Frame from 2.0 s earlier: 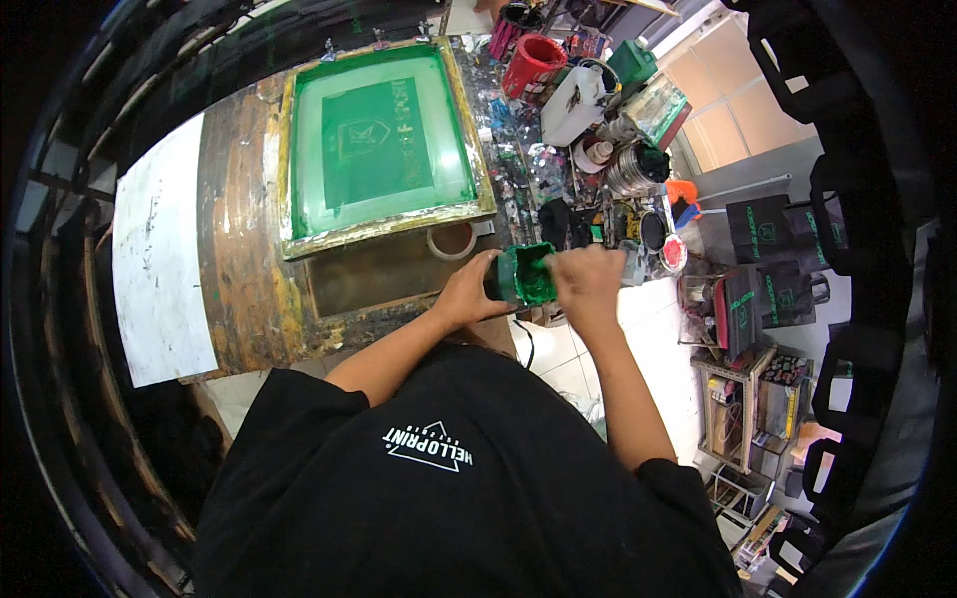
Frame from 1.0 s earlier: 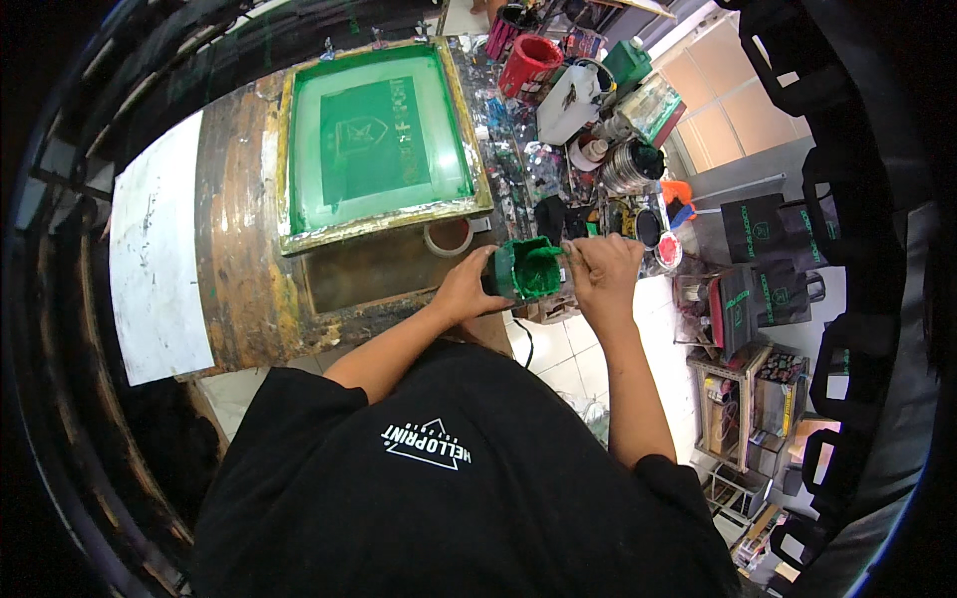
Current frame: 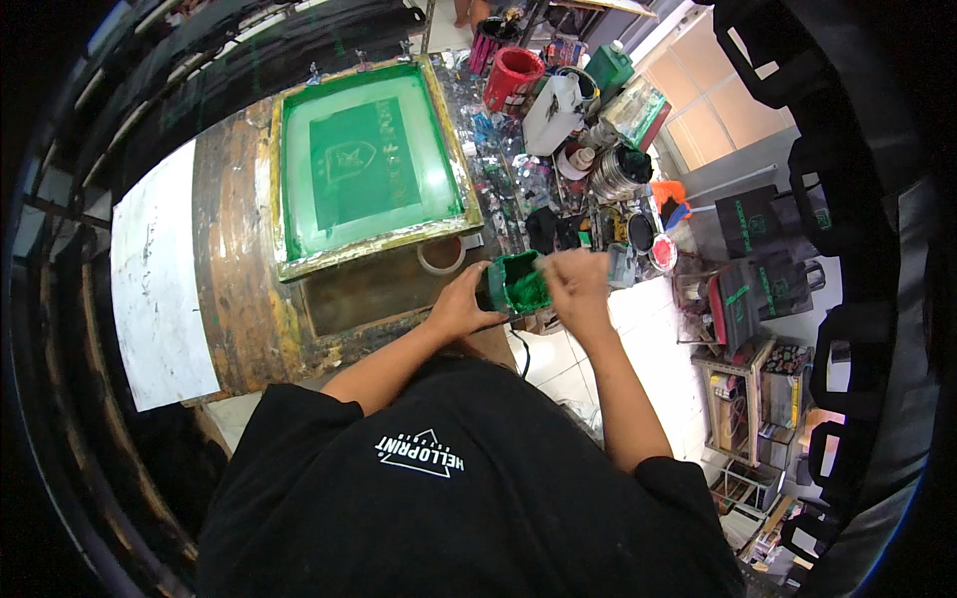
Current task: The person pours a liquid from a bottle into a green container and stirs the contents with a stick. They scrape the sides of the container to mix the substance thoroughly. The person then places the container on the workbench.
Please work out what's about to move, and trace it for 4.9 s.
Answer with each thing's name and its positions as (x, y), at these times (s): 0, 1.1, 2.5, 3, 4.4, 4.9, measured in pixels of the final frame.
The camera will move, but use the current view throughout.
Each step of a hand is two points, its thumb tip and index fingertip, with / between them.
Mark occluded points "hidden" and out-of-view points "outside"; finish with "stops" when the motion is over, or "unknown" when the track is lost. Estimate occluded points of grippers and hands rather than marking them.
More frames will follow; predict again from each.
right hand: (542, 266)/(546, 270) (538, 278)/(541, 281) (537, 279)/(541, 288) (548, 266)/(557, 280) (541, 286)/(544, 293) (530, 272)/(536, 282)

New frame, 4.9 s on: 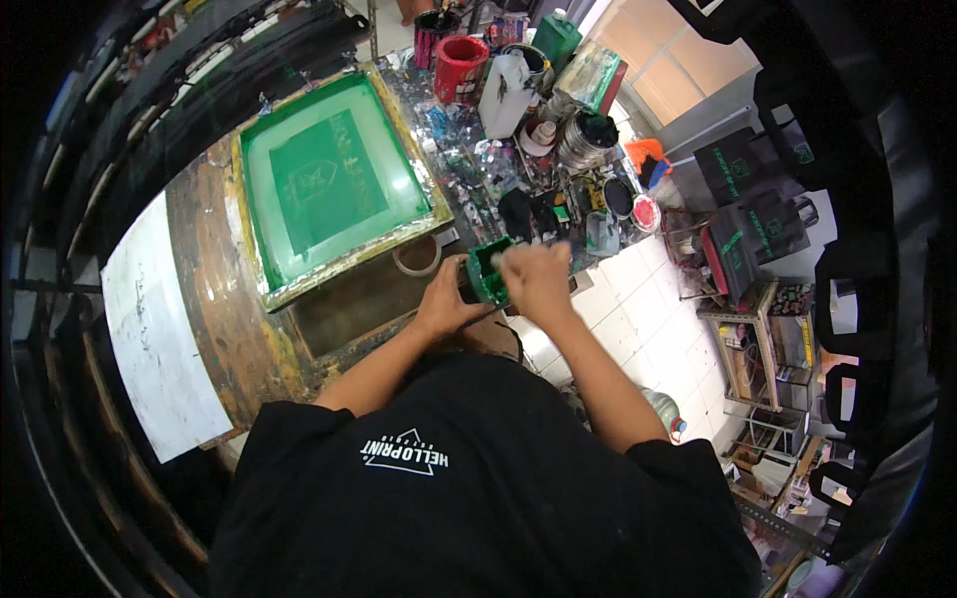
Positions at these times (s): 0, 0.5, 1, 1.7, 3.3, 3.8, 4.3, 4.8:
ink-coated stirring stick: (498, 262) (515, 257) (503, 280) (501, 277) (518, 268) (504, 277) (517, 254) (517, 278)
left hand: (491, 307)/(465, 258) (487, 306)/(465, 257) (490, 308)/(467, 260) (490, 307)/(466, 257) (383, 333)/(376, 334) (383, 327)/(380, 335) stops
right hand: (504, 259)/(512, 267) (520, 257)/(526, 264) (510, 273)/(519, 282) (507, 271)/(516, 280) (524, 263)/(534, 279) (515, 274)/(523, 285) (523, 252)/(528, 263) (516, 270)/(526, 281)

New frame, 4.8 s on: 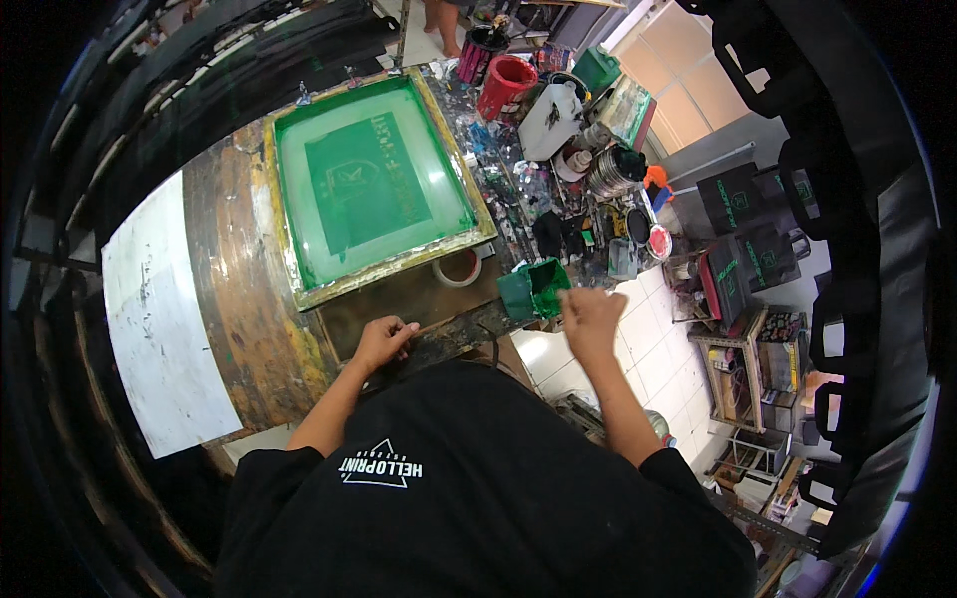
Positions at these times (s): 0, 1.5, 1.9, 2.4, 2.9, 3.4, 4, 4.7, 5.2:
ink-coated stirring stick: (559, 296) (545, 298) (545, 286) (563, 279) (544, 303) (559, 270) (545, 299) (544, 297) (560, 269)
right hand: (560, 289)/(567, 300) (553, 292)/(559, 301) (555, 283)/(560, 294) (569, 276)/(577, 290) (554, 297)/(563, 307) (562, 264)/(571, 279) (547, 292)/(557, 299) (552, 288)/(562, 297) (562, 267)/(572, 278)

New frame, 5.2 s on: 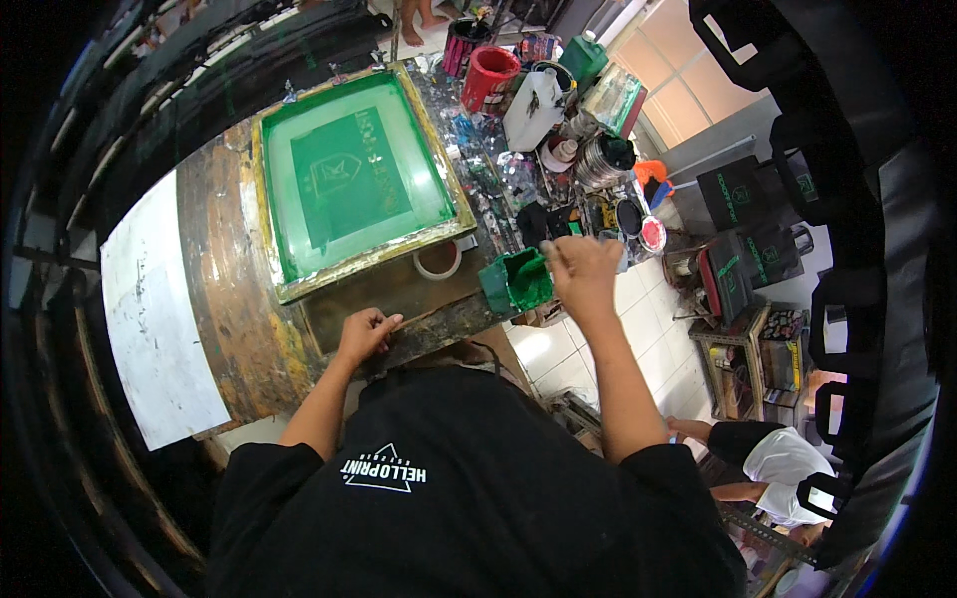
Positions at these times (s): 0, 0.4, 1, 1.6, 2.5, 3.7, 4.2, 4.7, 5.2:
ink-coated stirring stick: (538, 260) (541, 273) (517, 275) (518, 280) (542, 268) (517, 288) (528, 262) (523, 295) (527, 268)
left hand: (399, 318)/(384, 332) (398, 317)/(385, 331) (442, 378)/(468, 341) (548, 558)/(605, 501) (449, 336)/(441, 319) (457, 343)/(438, 319) (507, 326)/(481, 263) (505, 318)/(484, 263) (506, 317)/(489, 263)
right hand: (541, 258)/(552, 270) (546, 269)/(555, 280) (520, 281)/(531, 291) (523, 282)/(536, 294) (544, 269)/(552, 282) (522, 285)/(528, 291) (529, 268)/(536, 277) (528, 289)/(541, 300) (535, 267)/(539, 273)

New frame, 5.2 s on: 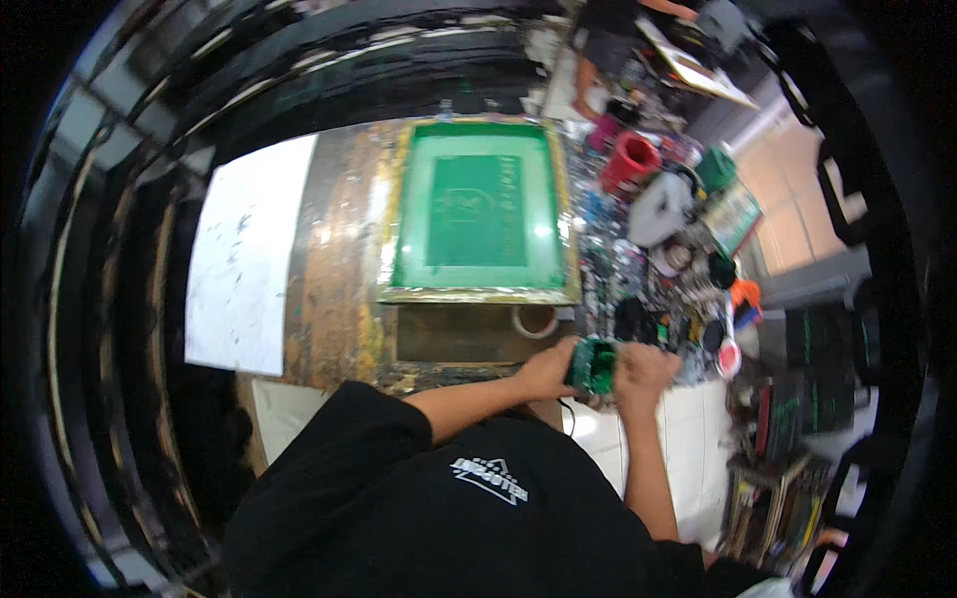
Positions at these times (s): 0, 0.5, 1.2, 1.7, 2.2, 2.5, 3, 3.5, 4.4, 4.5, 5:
ink-coated stirring stick: (612, 356) (626, 375) (628, 369) (601, 371) (631, 350) (615, 355) (623, 366) (610, 378) (604, 350) (601, 370) (621, 352)
right hand: (619, 358)/(620, 364) (627, 370)/(633, 380) (633, 369)/(636, 378) (609, 374)/(613, 382) (633, 354)/(635, 362) (618, 361)/(621, 372) (625, 365)/(628, 377) (620, 374)/(622, 381) (610, 357)/(613, 362) (607, 365)/(610, 367) (622, 353)/(627, 363)

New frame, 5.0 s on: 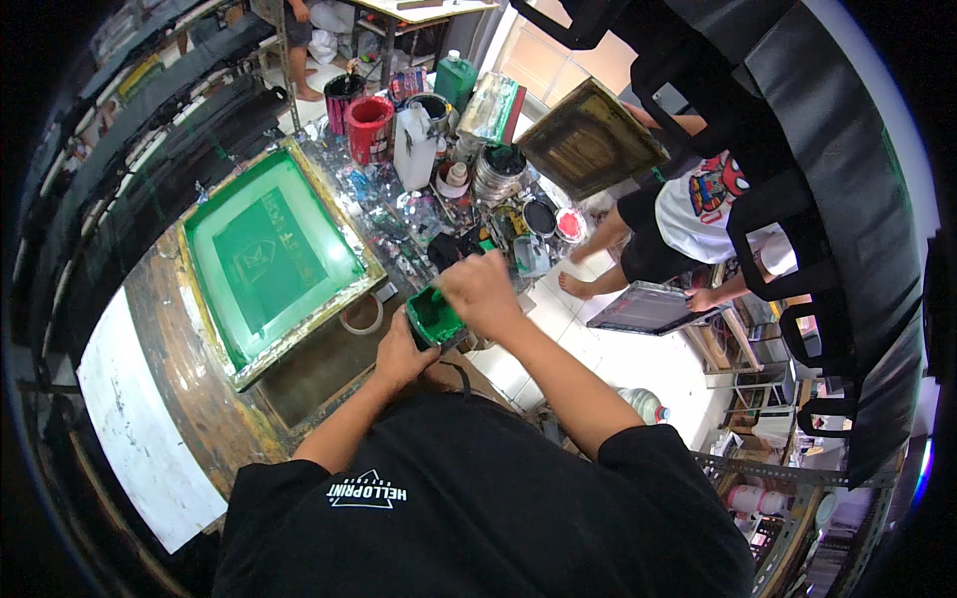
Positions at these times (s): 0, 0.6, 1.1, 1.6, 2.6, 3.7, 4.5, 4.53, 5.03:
ink-coated stirring stick: (438, 292) (440, 294) (429, 320) (443, 289) (440, 293) (446, 315) (448, 303) (450, 296) (429, 305)
right hand: (438, 292)/(451, 296) (440, 294)/(450, 298) (438, 312)/(440, 312) (446, 292)/(450, 292) (446, 300)/(452, 301) (450, 309)/(460, 315) (454, 304)/(461, 309) (456, 294)/(462, 299) (434, 307)/(442, 307)

